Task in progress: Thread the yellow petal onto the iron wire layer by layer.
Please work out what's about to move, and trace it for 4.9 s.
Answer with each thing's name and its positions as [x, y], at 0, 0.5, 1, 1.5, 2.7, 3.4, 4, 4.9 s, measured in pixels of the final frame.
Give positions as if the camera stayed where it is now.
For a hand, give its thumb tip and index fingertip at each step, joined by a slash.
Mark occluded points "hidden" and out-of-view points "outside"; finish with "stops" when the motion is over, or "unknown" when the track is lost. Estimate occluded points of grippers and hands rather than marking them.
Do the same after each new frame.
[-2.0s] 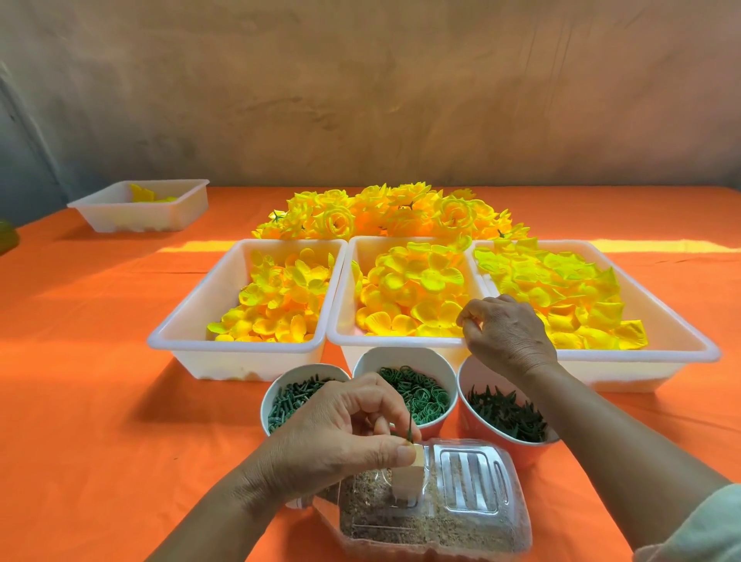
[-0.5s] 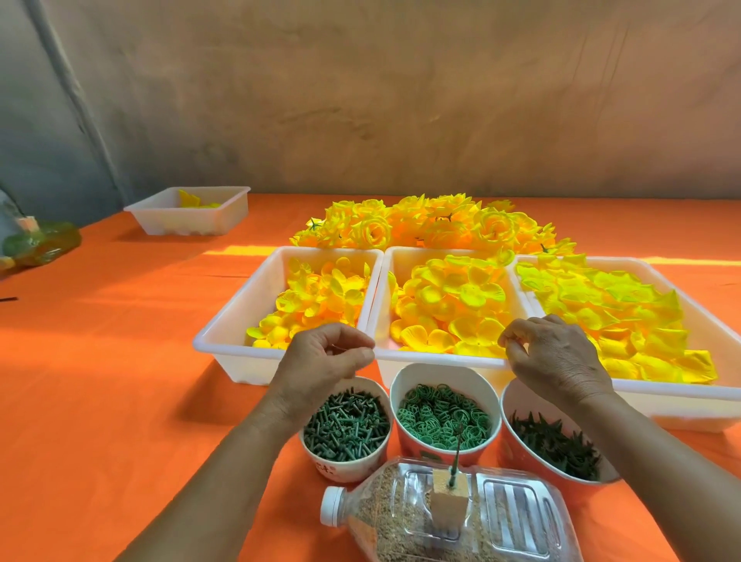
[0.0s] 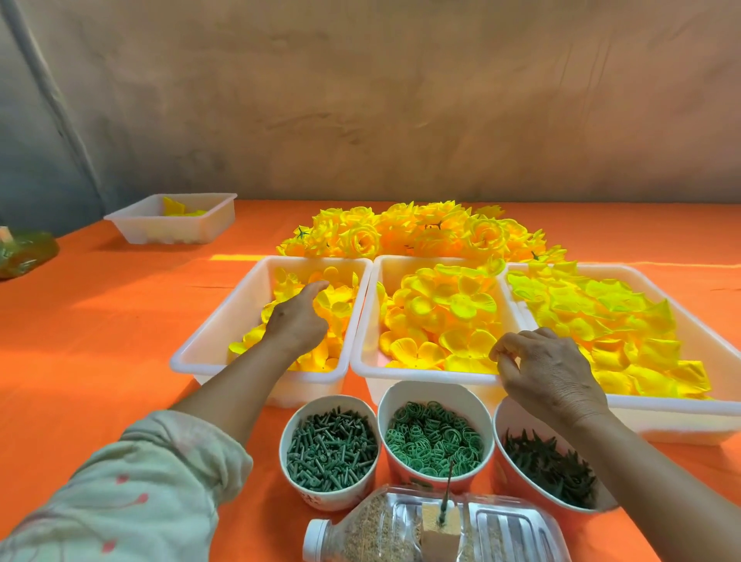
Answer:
yellow four-lobed petal layer: hidden [333, 305] [354, 339] [399, 369] [453, 474] [450, 513] [444, 518] [449, 519]
left hand: [312, 322]/[326, 280] [325, 289]/[338, 290] [333, 356]/[351, 318] [368, 386]/[411, 346] [445, 472]/[467, 448] [445, 510]/[464, 485] [445, 535]/[458, 504] [479, 546]/[472, 464]
right hand: [502, 348]/[490, 355] [503, 347]/[493, 356] [483, 318]/[476, 318] [410, 366]/[398, 324] [465, 450]/[438, 418] [451, 493]/[436, 458] [451, 507]/[443, 485] [466, 410]/[469, 413]

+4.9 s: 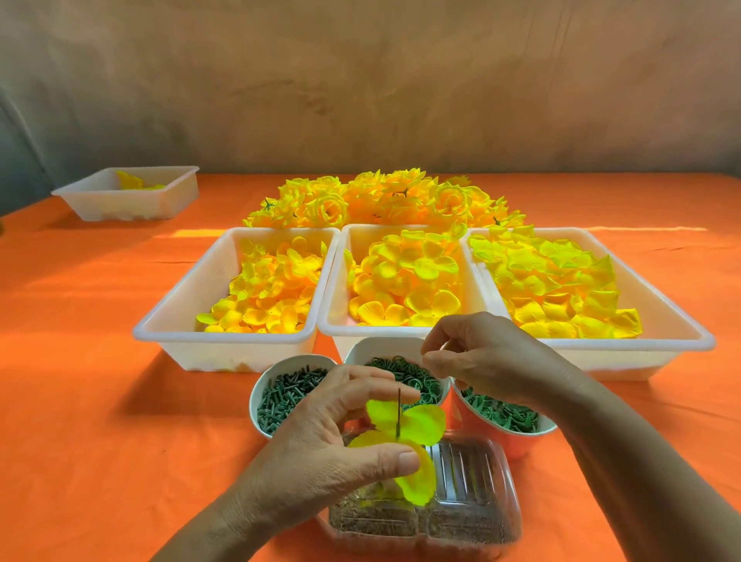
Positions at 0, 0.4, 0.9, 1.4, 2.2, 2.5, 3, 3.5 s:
yellow four-lobed petal layer: [399, 444] [395, 441] [395, 441] [398, 438] [398, 413] [396, 395] [393, 349] [387, 353]
small green plastic tube: hidden hidden hidden hidden [398, 399] [398, 382] [394, 333] [389, 330]
left hand: [424, 461]/[421, 398] [368, 422]/[379, 365] [368, 397]/[388, 399] [368, 380]/[395, 395] [396, 417]/[407, 384] [399, 398]/[411, 358] [387, 370]/[393, 315] [393, 355]/[399, 313]
right hand: [422, 356]/[424, 360] [419, 360]/[422, 366] [403, 362]/[410, 380] [398, 404]/[383, 395] [401, 389]/[379, 366] [403, 363]/[379, 339] [407, 319]/[380, 284] [399, 325]/[379, 321]

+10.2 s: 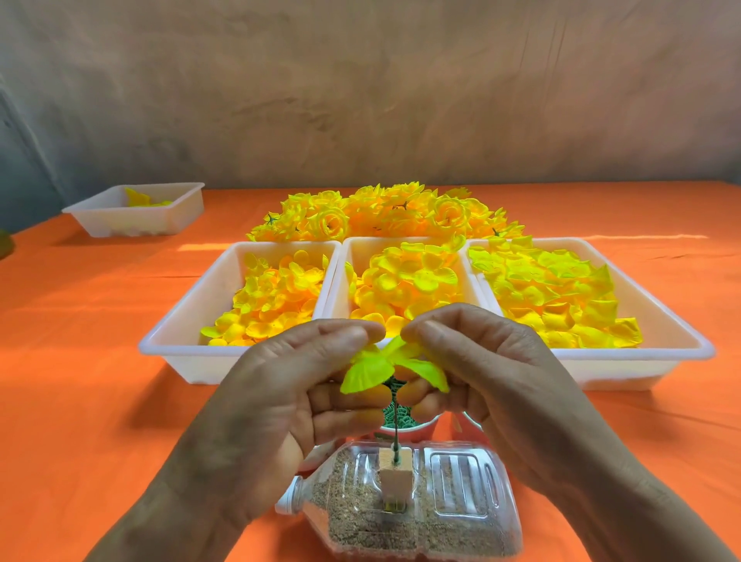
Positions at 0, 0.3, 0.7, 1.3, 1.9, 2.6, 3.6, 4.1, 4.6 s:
yellow four-lobed petal layer: [394, 366] [394, 401] [396, 413] [396, 409] [396, 410] [398, 463] hidden hidden [396, 456]
left hand: [359, 351]/[379, 343] [382, 403]/[401, 361] [384, 416]/[401, 365] [385, 409]/[401, 363] [394, 433]/[403, 368] [391, 469]/[412, 438] unknown
right hand: [399, 345]/[399, 348] [404, 384]/[399, 362] [411, 397]/[405, 375] [411, 398]/[408, 377] [410, 401]/[407, 376] [408, 447]/[402, 424] [402, 380]/[393, 386] [398, 379]/[393, 384] [405, 374]/[389, 355]

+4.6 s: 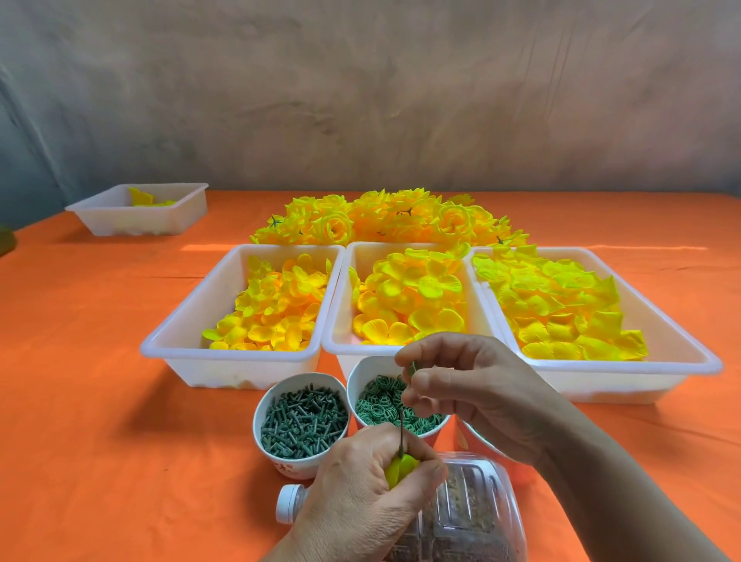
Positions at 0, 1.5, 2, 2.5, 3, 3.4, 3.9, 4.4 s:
green plastic cage spacer: [410, 372] [400, 416] [397, 417] [399, 413] [404, 414] [400, 413] [402, 418] [402, 452]
left hand: [524, 414]/[509, 408] [442, 463]/[436, 461] [443, 466]/[437, 459] [443, 464]/[435, 455] [443, 465]/[426, 461] [440, 468]/[440, 457] [442, 463]/[438, 463] [462, 470]/[450, 434]
right hand: [413, 384]/[396, 365] [404, 441]/[383, 383] [400, 451]/[382, 359] [401, 444]/[389, 354] [406, 448]/[390, 356] [401, 443]/[386, 357] [406, 448]/[390, 360] [429, 467]/[398, 411]

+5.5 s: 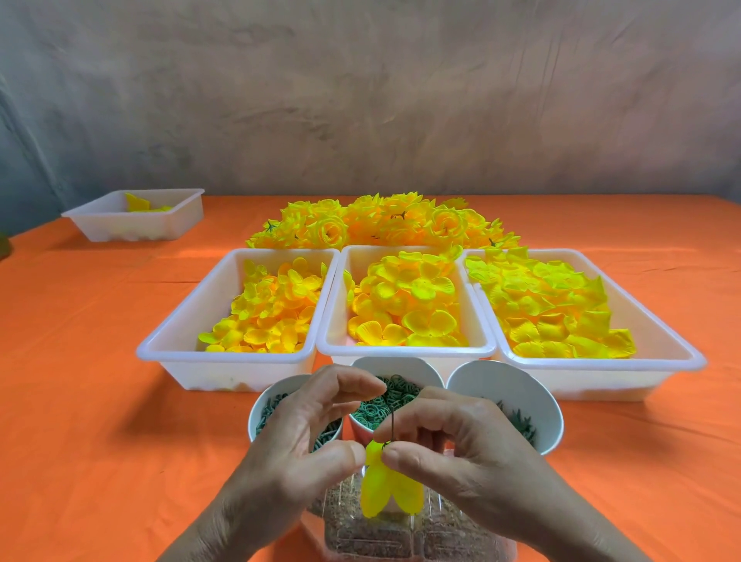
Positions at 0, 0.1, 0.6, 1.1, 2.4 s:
yellow four-lobed petal layer: [390, 479] [389, 481] [380, 481] [387, 475] [387, 463]
left hand: [358, 463]/[388, 397] [366, 464]/[394, 399] [386, 464]/[410, 447] [423, 463]/[416, 445] [426, 490]/[426, 428]
right hand: [382, 458]/[369, 444] [381, 461]/[372, 446] [381, 478]/[374, 454] [394, 445]/[387, 430] [427, 379]/[418, 395]

